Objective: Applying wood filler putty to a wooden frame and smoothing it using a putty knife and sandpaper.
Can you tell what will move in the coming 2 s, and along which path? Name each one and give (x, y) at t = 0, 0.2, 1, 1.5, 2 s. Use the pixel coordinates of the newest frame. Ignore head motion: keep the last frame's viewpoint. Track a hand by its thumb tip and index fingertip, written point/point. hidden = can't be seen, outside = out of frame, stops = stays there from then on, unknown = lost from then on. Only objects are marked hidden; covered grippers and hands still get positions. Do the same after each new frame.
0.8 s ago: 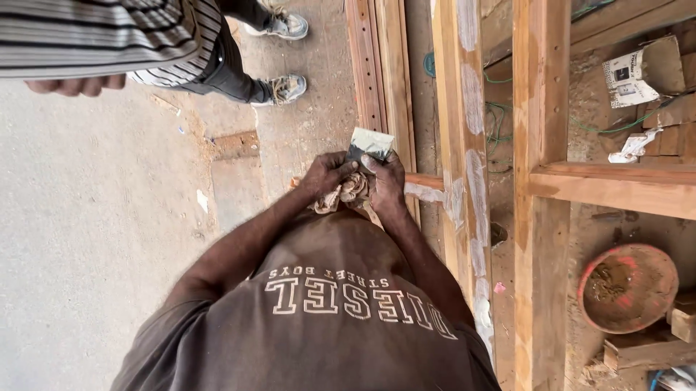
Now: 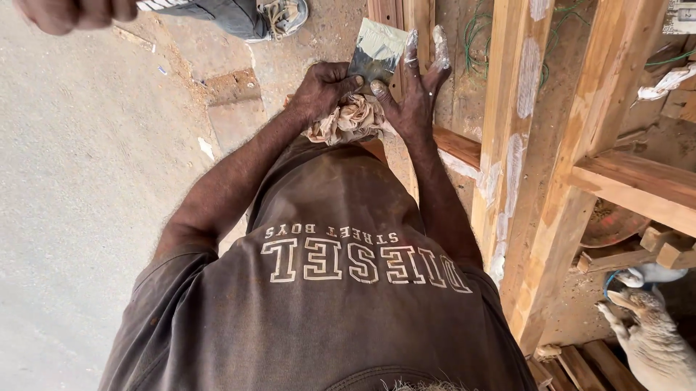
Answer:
putty-coated metal scraper blade: (377, 51) (362, 31) outside outside outside
crumpled beige rag: (348, 119) (336, 100) outside outside outside
left hand: (361, 79)/(360, 85) (348, 57)/(346, 68) outside outside outside
right hand: (372, 88)/(415, 44) (374, 73)/(402, 32) outside outside outside

